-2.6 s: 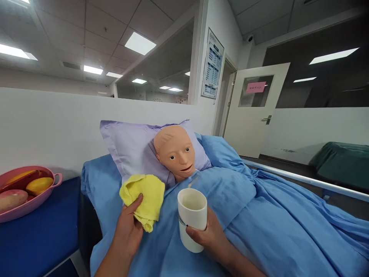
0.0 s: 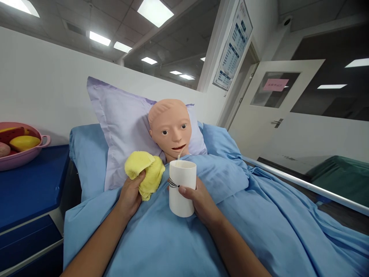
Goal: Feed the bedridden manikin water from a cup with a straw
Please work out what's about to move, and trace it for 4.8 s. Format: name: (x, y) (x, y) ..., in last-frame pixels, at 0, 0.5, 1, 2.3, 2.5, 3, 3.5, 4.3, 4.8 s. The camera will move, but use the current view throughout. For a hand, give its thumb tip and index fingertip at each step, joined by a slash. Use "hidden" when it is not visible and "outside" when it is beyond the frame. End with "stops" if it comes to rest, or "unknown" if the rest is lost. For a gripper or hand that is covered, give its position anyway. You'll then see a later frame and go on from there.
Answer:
right hand: (177, 187)/(172, 181) (182, 183)/(174, 177) (190, 177)/(178, 173) (187, 179)/(177, 175) (187, 181)/(175, 177) (185, 184)/(174, 180) (187, 181)/(176, 176) (183, 184)/(174, 179) (184, 183)/(175, 179)

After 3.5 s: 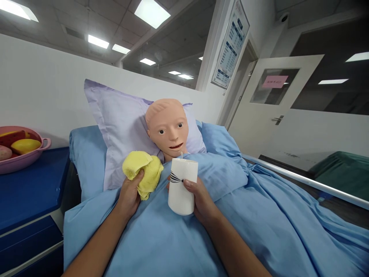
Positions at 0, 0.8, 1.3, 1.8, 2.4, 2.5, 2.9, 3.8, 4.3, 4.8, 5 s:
white cup with straw: (183, 186) (181, 187) (181, 187) (182, 187) (182, 187) (182, 187) (182, 186) (194, 178) (200, 178) stops
yellow cloth: (143, 172) (143, 172) (143, 172) (143, 171) (143, 172) (143, 172) (144, 172) (143, 149) (192, 150) (187, 152) (183, 153)
left hand: (145, 168)/(145, 163) (145, 169)/(144, 162) (145, 169)/(144, 162) (145, 168)/(145, 163) (145, 168)/(145, 163) (145, 169)/(145, 163) (145, 168)/(145, 162) (154, 158)/(150, 152) (192, 153)/(200, 146) (188, 159)/(195, 153) (184, 165)/(190, 161)
right hand: (183, 179)/(173, 175) (179, 182)/(171, 178) (180, 181)/(172, 177) (181, 179)/(173, 175) (181, 180)/(173, 175) (181, 179)/(173, 175) (180, 179)/(172, 175) (192, 173)/(189, 165) (202, 167)/(201, 160) (202, 167)/(199, 159) (201, 167)/(197, 160)

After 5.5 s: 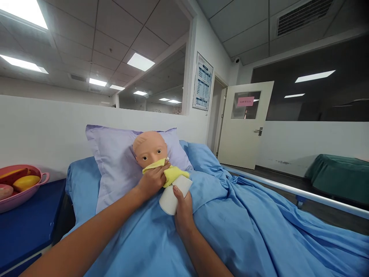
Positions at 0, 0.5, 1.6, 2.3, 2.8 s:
yellow cloth: (168, 171) (165, 173) (157, 181) (160, 181) (162, 184)
left hand: (167, 177)/(175, 171) (166, 178)/(170, 172) (162, 186)/(164, 180) (166, 184)/(169, 179) (166, 181)/(172, 176)

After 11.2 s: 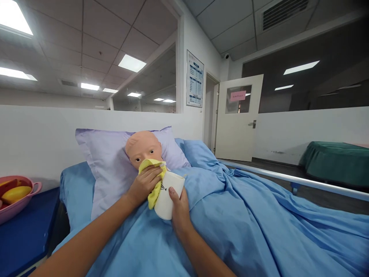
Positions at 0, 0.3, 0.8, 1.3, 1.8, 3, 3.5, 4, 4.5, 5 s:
white cup with straw: (170, 195) (168, 196) (169, 195) (169, 194) (168, 196) (164, 199) (155, 209) (155, 208) (155, 207) (158, 203)
yellow cloth: (154, 177) (152, 192) (153, 181) (156, 175) (153, 189) (129, 208) (134, 212) (129, 218) (125, 226) (121, 239)
left hand: (159, 181)/(165, 178) (154, 188)/(160, 184) (159, 186)/(163, 180) (160, 177)/(165, 171) (158, 185)/(161, 178) (127, 197)/(132, 191) (133, 204)/(133, 193) unknown
right hand: (169, 185)/(171, 179) (168, 186)/(169, 180) (169, 185)/(170, 180) (170, 184)/(170, 178) (169, 185)/(169, 180) (163, 190)/(164, 184) (153, 199)/(151, 192) (152, 197)/(150, 192) (153, 194)/(151, 192) (158, 190)/(154, 188)

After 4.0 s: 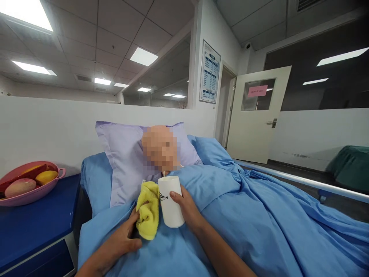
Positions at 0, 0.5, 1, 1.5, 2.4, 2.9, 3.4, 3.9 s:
white cup with straw: (171, 202) (171, 200) (174, 197) (175, 197) (175, 195) (174, 195) (174, 196) (182, 194)
yellow cloth: (145, 208) (141, 214) (137, 226) (136, 229) (137, 231) (137, 231) (136, 229) (176, 167)
right hand: (169, 191)/(165, 186) (170, 188)/(166, 186) (175, 184)/(170, 183) (177, 184)/(172, 182) (177, 184)/(173, 180) (176, 183)/(172, 179) (174, 185)/(172, 180) (185, 184)/(185, 177)

